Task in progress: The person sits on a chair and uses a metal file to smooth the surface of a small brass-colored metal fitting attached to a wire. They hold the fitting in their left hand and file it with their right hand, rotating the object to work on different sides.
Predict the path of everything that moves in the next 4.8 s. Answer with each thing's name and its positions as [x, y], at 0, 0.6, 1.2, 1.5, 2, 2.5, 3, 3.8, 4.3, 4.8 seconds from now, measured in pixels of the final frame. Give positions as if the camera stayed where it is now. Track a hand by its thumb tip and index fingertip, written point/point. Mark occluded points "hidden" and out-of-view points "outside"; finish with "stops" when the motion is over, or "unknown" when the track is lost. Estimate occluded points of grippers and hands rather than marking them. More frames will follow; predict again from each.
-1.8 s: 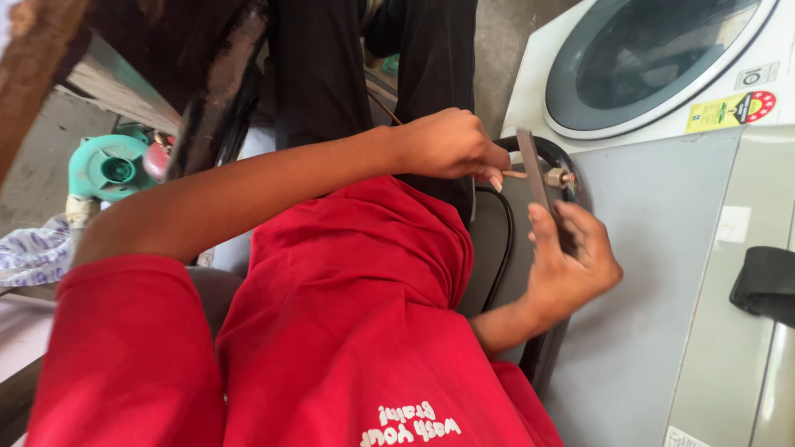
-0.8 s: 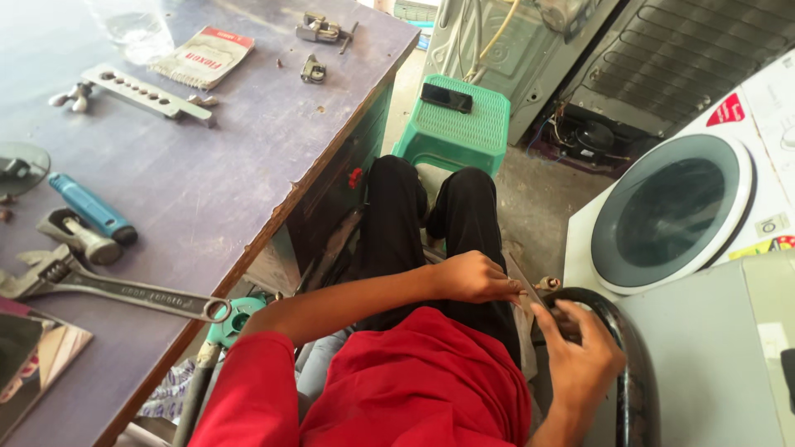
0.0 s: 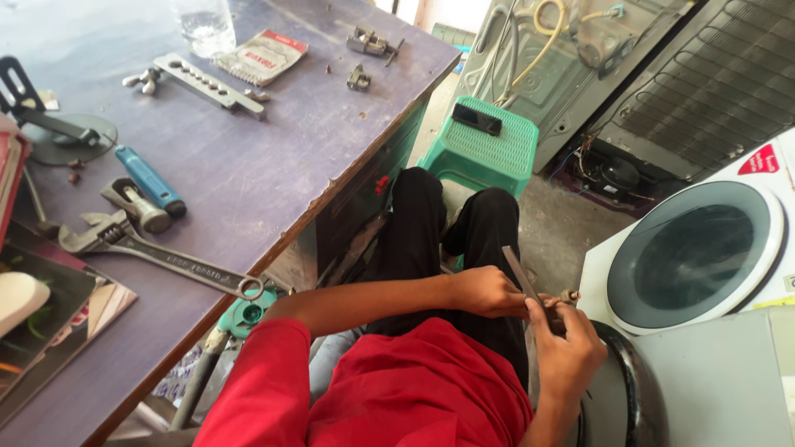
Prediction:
flat metal file: [529, 292] [529, 298] [553, 320] [543, 319] [540, 321] [541, 322] [542, 322] [577, 330] [584, 330] [565, 320]
copper tube with brass nut: [522, 299] [526, 310] [530, 316] [538, 322] [535, 328] [529, 325] [526, 321] [531, 319] stops
left hand: [521, 319]/[522, 305] [520, 323]/[519, 310] [521, 331]/[527, 313] [527, 336]/[529, 320] [532, 338]/[525, 322] [528, 337]/[523, 322] [523, 335]/[526, 322] [528, 335]/[522, 317] stops
right hand: [533, 305]/[553, 306] [534, 310]/[555, 310] [558, 329]/[573, 328] [555, 326]/[570, 324] [549, 331]/[569, 332] [546, 327]/[564, 331] [543, 327]/[563, 329] [576, 332]/[598, 333] [585, 324]/[605, 329] [566, 321]/[587, 325]

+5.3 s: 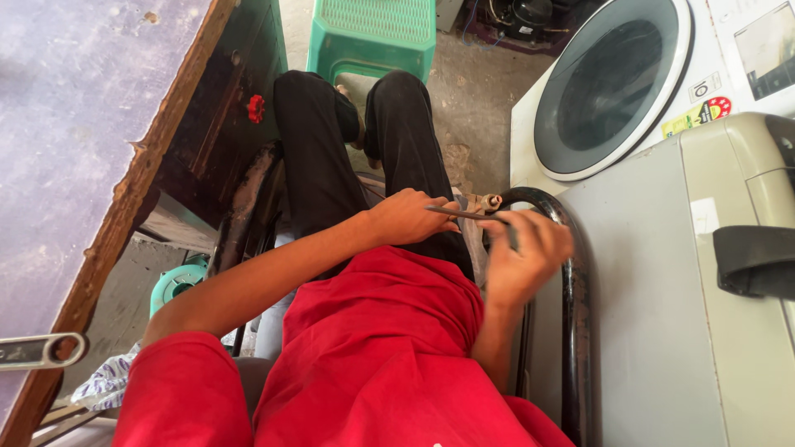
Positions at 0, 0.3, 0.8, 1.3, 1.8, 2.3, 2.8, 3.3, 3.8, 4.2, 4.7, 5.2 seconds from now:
flat metal file: [477, 216] [454, 214] [455, 215] [454, 218] [440, 213] [468, 222] [423, 217] [394, 222] [384, 246] stops
copper tube with brass nut: [455, 214] [459, 214] [460, 212] [458, 212] [457, 212] [410, 128] [385, 126] [379, 198] [370, 226] [372, 220] [378, 212] [381, 203]
left hand: [453, 233]/[452, 214] [455, 231]/[448, 214] [451, 228]/[445, 214] [449, 230]/[444, 214] [447, 227]/[443, 213] [424, 161]/[409, 155] [400, 143]/[390, 147] [397, 222]/[390, 213] [403, 220]/[383, 213] [407, 214]/[388, 212] [408, 209]/[390, 207] [412, 205]/[392, 206]
right hand: [476, 217]/[499, 217] [463, 217]/[484, 219] [461, 217]/[482, 219] [461, 219]/[479, 219] [444, 221]/[465, 222] [475, 227]/[469, 227] [419, 218]/[420, 190] [393, 231]/[389, 197] [384, 265]/[386, 232] [376, 256]/[384, 228] stops

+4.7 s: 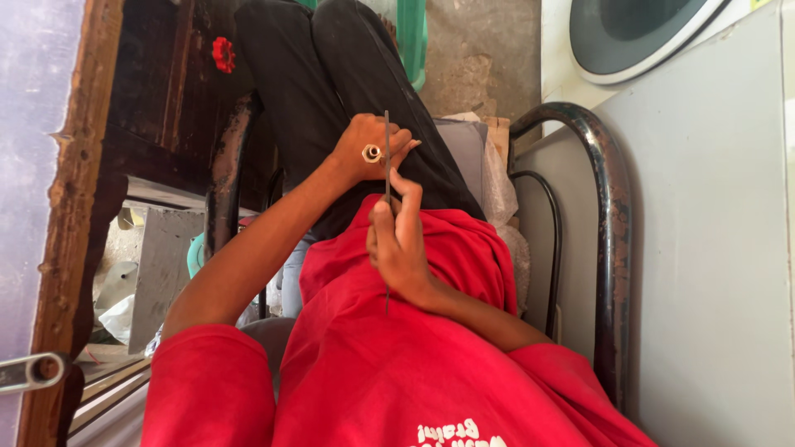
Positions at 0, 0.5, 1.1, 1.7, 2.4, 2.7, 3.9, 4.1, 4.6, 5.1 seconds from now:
flat metal file: [388, 199] [383, 193] [386, 199] [381, 210] [377, 223] [374, 225] [479, 308] [485, 298] [486, 292] [461, 289]
copper tube with brass nut: [379, 153] [380, 142] [382, 145] [359, 183] [353, 217] [345, 222] [401, 281] [402, 280] [402, 283] [401, 276]
left hand: [413, 145]/[392, 146] [417, 140]/[394, 144] [417, 140]/[395, 142] [404, 166]/[380, 160] [402, 189]/[373, 178] [389, 193]/[372, 183] [388, 240]/[390, 215] [390, 236]/[392, 215] [390, 235]/[393, 215] [393, 231]/[385, 213]
right hand: [379, 206]/[385, 176] [375, 206]/[385, 173] [378, 203]/[387, 175] [375, 222]/[374, 191] [377, 238]/[366, 207] [373, 240]/[366, 208] [501, 325]/[496, 311] [509, 313]/[490, 294] [511, 306]/[482, 283] [478, 304]/[445, 282]

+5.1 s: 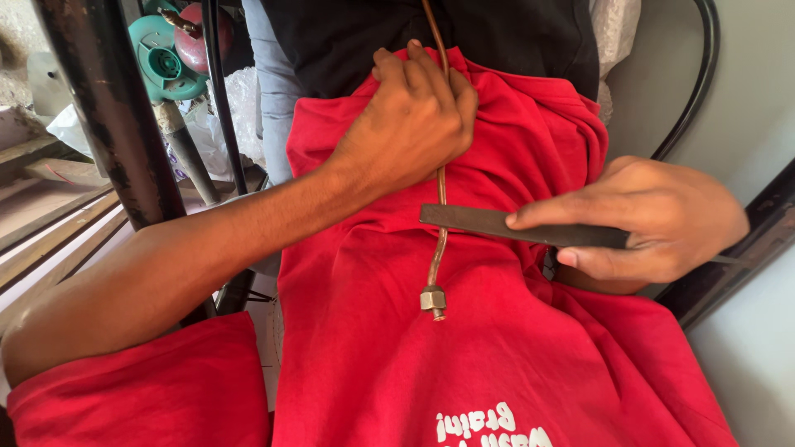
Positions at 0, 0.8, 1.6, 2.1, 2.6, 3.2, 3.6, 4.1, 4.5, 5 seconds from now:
flat metal file: [547, 230] [468, 168] [460, 211] [407, 164] [436, 175] [442, 179] [440, 172] [404, 122] [407, 123] [418, 105]
copper tube with brass nut: [442, 176] [417, 148] [406, 126] [402, 115] [406, 105] [417, 93] [415, 89] [393, 95] [397, 74] [405, 69]
left hand: [441, 100]/[432, 66] [462, 46]/[468, 20] [451, 43]/[462, 13] [436, 37]/[446, 20] [433, 42]/[430, 22] [431, 37]/[424, 23] [419, 37]/[416, 17] [425, 26]/[413, 15] [428, 18]/[410, 10] [425, 17]/[407, 9]
right hand: [566, 256]/[524, 216] [496, 224]/[487, 152] [480, 266]/[479, 205] [431, 246]/[439, 186] [450, 247]/[446, 187] [457, 251]/[461, 178] [460, 246]/[457, 171] [417, 204]/[417, 124] [421, 203]/[416, 124] [426, 183]/[421, 109]

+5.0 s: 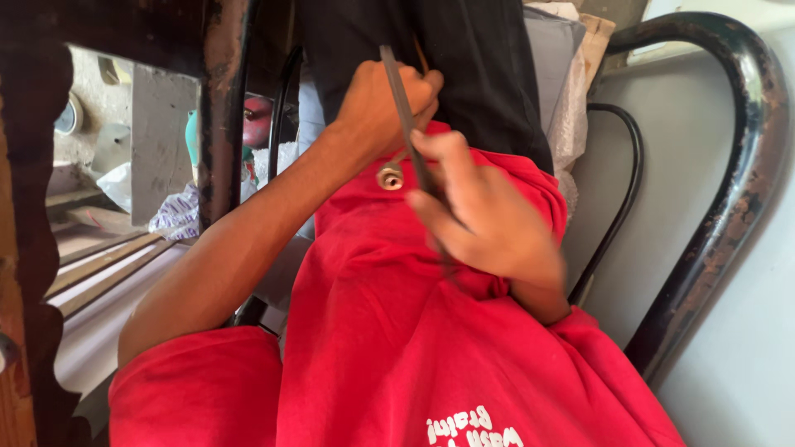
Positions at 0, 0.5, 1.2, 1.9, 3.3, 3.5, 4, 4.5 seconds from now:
flat metal file: [416, 151] [451, 207] [412, 191] [399, 198] [446, 203] [434, 188] [404, 166] [426, 172]
copper tube with brass nut: [411, 134] [411, 143] [408, 144] [405, 149] [417, 146] [418, 149] [413, 145] [408, 140]
left hand: [428, 100]/[415, 94] [424, 104]/[413, 98] [409, 126]/[410, 102] [416, 120]/[413, 102] [419, 135]/[414, 113] [418, 132]/[415, 115] [425, 131]/[412, 115] [421, 117]/[409, 110]
right hand: [419, 207]/[418, 154] [445, 228]/[446, 184] [423, 229]/[407, 186] [417, 247]/[405, 199] [445, 227]/[433, 182] [434, 213]/[429, 175] [413, 200]/[408, 157] [428, 195]/[422, 160]

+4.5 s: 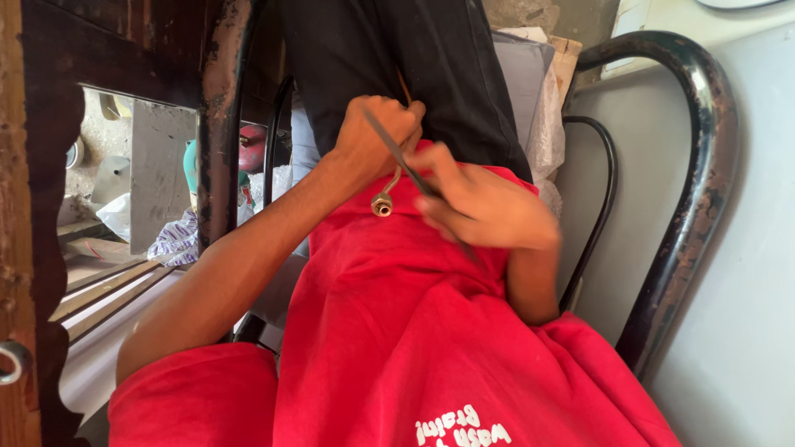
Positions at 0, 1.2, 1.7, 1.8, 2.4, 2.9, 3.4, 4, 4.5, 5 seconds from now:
flat metal file: [420, 184] [429, 194] [466, 202] [492, 202] [460, 160] [464, 175] [467, 211] [436, 258] [442, 262] [404, 244]
copper tube with brass nut: [402, 154] [408, 164] [410, 175] [412, 172] [397, 187] [394, 192] [391, 226] [373, 237] [383, 222] [388, 173]
left hand: [414, 132]/[402, 126] [412, 148]/[403, 132] [412, 140]/[405, 129] [412, 138]/[409, 124] [409, 143]/[402, 140] [410, 148]/[405, 136] [421, 183]/[428, 159] [406, 178]/[423, 155] [430, 158]/[442, 138] [429, 105]/[429, 91]
right hand: [423, 205]/[416, 172] [430, 210]/[409, 186] [453, 216]/[423, 200] [474, 217]/[442, 199] [479, 178]/[457, 147] [492, 192]/[464, 160] [495, 233]/[468, 195] [468, 273]/[441, 246] [468, 283]/[445, 253] [413, 274]/[413, 236]

